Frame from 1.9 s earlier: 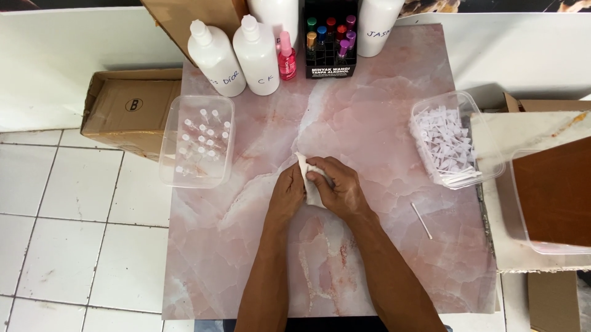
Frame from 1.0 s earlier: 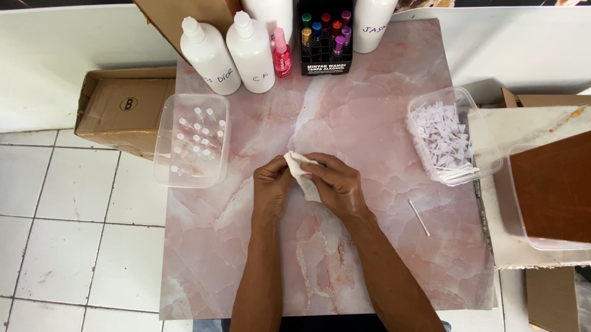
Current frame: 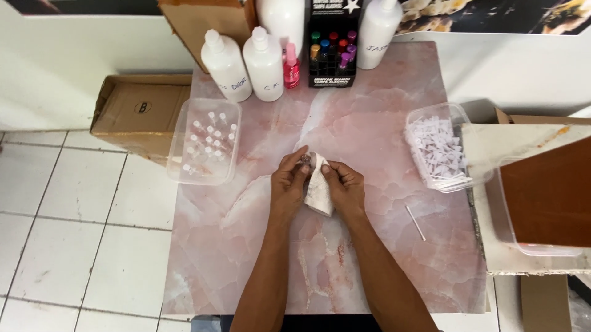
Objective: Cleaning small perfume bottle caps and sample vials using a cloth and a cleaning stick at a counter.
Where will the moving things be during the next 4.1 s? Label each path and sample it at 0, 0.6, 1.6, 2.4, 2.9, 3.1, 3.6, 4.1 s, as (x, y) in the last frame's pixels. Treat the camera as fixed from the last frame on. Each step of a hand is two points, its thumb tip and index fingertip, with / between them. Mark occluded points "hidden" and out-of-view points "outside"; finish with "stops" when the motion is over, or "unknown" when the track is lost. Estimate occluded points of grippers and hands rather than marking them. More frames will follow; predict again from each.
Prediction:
white cleaning cloth: (319, 189) (314, 189) (313, 203) (319, 204) (320, 200) stops
small clear glass vial: (306, 160) hidden (304, 178) (309, 182) (314, 174) (315, 172) hidden hidden
left hand: (310, 167)/(308, 147) (312, 169)/(311, 158) (299, 167)/(308, 170) (313, 187)/(312, 176) (317, 180)/(310, 166) (318, 181)/(311, 164) (314, 180)/(311, 169) (317, 178)/(313, 168)
right hand: (324, 166)/(318, 162) (319, 175)/(315, 165) (316, 184)/(314, 177) (321, 181)/(321, 181) (322, 181)/(325, 178) (322, 179)/(324, 174) stops

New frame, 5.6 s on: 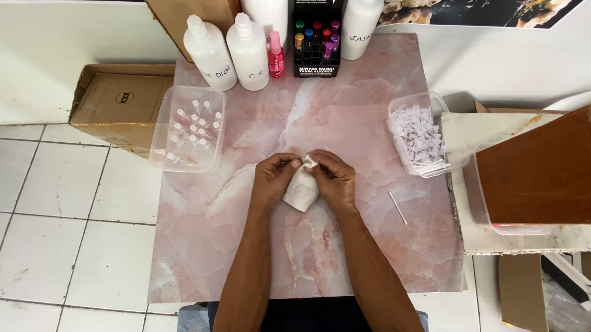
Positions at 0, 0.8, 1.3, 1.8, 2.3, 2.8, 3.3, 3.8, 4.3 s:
white cleaning cloth: (302, 187) (301, 190) (300, 189) (300, 187) (298, 190) (310, 178) (406, 205) (392, 197) (392, 197)
small clear glass vial: (301, 161) (301, 167) (300, 165) (300, 160) (288, 152) (297, 159) (315, 159) (314, 156) (318, 158)
white cotton swab: (397, 207) (397, 207) (397, 207) (397, 207) (397, 206) (320, 173) (324, 165) (329, 156) (330, 159)
left hand: (299, 161)/(299, 156) (298, 165)/(294, 157) (301, 170)/(297, 161) (299, 158)/(299, 150) (283, 154)/(287, 147) (296, 160)/(298, 153) (313, 159)/(316, 152) (314, 155)/(314, 149) (321, 158)/(320, 151)
right hand: (302, 164)/(307, 156) (301, 174)/(308, 166) (301, 173)/(305, 158) (301, 164)/(299, 161) (393, 211)/(405, 204) (323, 176)/(319, 168) (368, 175)/(365, 169) (336, 160)/(331, 157) (339, 162)/(331, 158)

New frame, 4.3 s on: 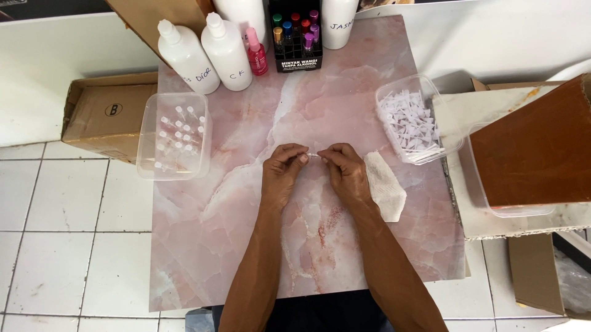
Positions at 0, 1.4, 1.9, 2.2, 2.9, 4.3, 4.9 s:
small clear glass vial: (306, 155) (290, 153) (285, 148) (286, 150) (284, 149) (269, 148) (287, 152)
white cotton swab: (317, 155) (296, 159) (290, 152) (293, 155) (290, 155) (274, 160) (292, 158)
left hand: (308, 155)/(307, 147) (289, 150)/(287, 140) (280, 146)/(286, 137) (286, 148)/(282, 141) (282, 151)/(274, 144) (267, 152)/(266, 139) (290, 152)/(286, 136)
right hand: (327, 157)/(318, 154) (298, 164)/(296, 160) (299, 157)/(294, 158) (300, 159)/(295, 161) (292, 160)/(292, 162) (287, 166)/(280, 167) (296, 161)/(292, 160)

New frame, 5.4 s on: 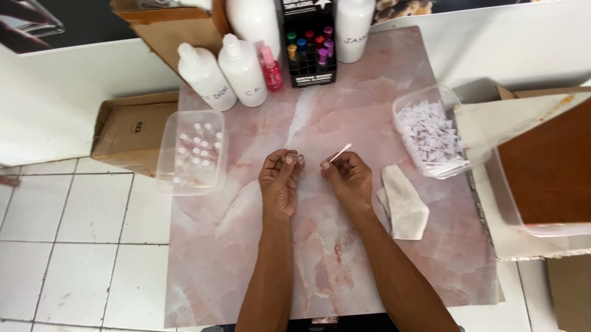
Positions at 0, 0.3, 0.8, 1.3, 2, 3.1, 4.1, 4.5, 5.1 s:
small clear glass vial: (294, 160) (308, 163) (305, 161) (291, 155) (307, 157) (302, 159) (294, 164) (299, 164) (304, 162)
white cotton swab: (339, 153) (338, 158) (323, 162) (305, 166) (314, 162) (307, 168) (302, 170) (305, 169) (315, 165)
left hand: (293, 157)/(286, 152) (306, 160)/(301, 155) (302, 158)/(299, 156) (294, 158)/(285, 148) (309, 160)/(306, 144) (302, 163)/(296, 151) (300, 160)/(295, 153) (290, 160)/(304, 149) (306, 161)/(303, 149)
right hand: (326, 164)/(329, 161) (324, 163)/(326, 161) (315, 170)/(322, 151) (314, 174)/(306, 169) (320, 168)/(316, 163) (311, 176)/(303, 173) (307, 175)/(303, 174) (309, 172)/(306, 173) (327, 164)/(318, 165)

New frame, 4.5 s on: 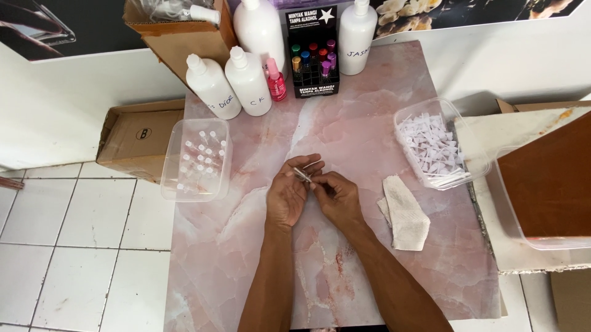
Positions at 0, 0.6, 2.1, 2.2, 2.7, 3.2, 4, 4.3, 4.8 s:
white cotton swab: (307, 179) (317, 175) (315, 175) (315, 175) (315, 174) (313, 183) (318, 172) (312, 174) (312, 184)
left hand: (292, 170)/(306, 160) (308, 171)/(306, 160) (301, 168)/(304, 164) (302, 168)/(304, 165) (311, 174)/(312, 161) (306, 163)/(311, 162) (312, 172)/(315, 165) (302, 167)/(304, 157) (308, 167)/(304, 169)
right hand: (311, 183)/(308, 183) (328, 175)/(320, 176) (326, 182)/(321, 179) (325, 181)/(320, 178) (323, 179)/(319, 178) (318, 187)/(311, 185) (330, 176)/(326, 175) (319, 183)/(311, 178) (318, 186)/(312, 183)

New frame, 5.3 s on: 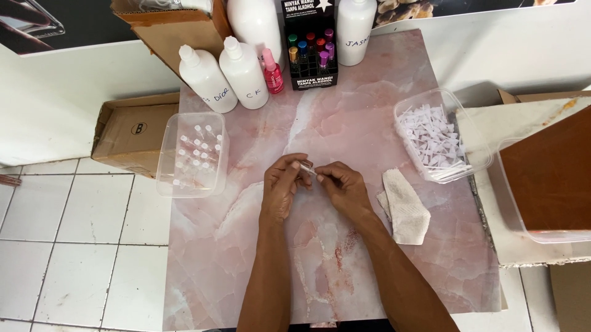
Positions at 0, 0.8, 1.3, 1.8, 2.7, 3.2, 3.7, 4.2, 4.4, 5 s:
small clear glass vial: (305, 168) (302, 165) (305, 164) (288, 160) (288, 161) (284, 161) (289, 163) (293, 165) (290, 167) (289, 167)
left hand: (298, 161)/(306, 157) (305, 166)/(303, 155) (310, 170)/(303, 155) (287, 161)/(282, 151) (294, 166)/(283, 155) (277, 161)/(278, 151) (289, 165)/(289, 154) (297, 169)/(293, 160) stops
right hand: (319, 176)/(311, 174) (322, 172)/(314, 171) (318, 172)/(312, 168) (314, 179)/(308, 176) (319, 180)/(314, 175) (315, 184)/(311, 178) (315, 182)/(312, 177) (315, 187)/(310, 182) (312, 190)/(307, 182) (310, 193)/(304, 184)

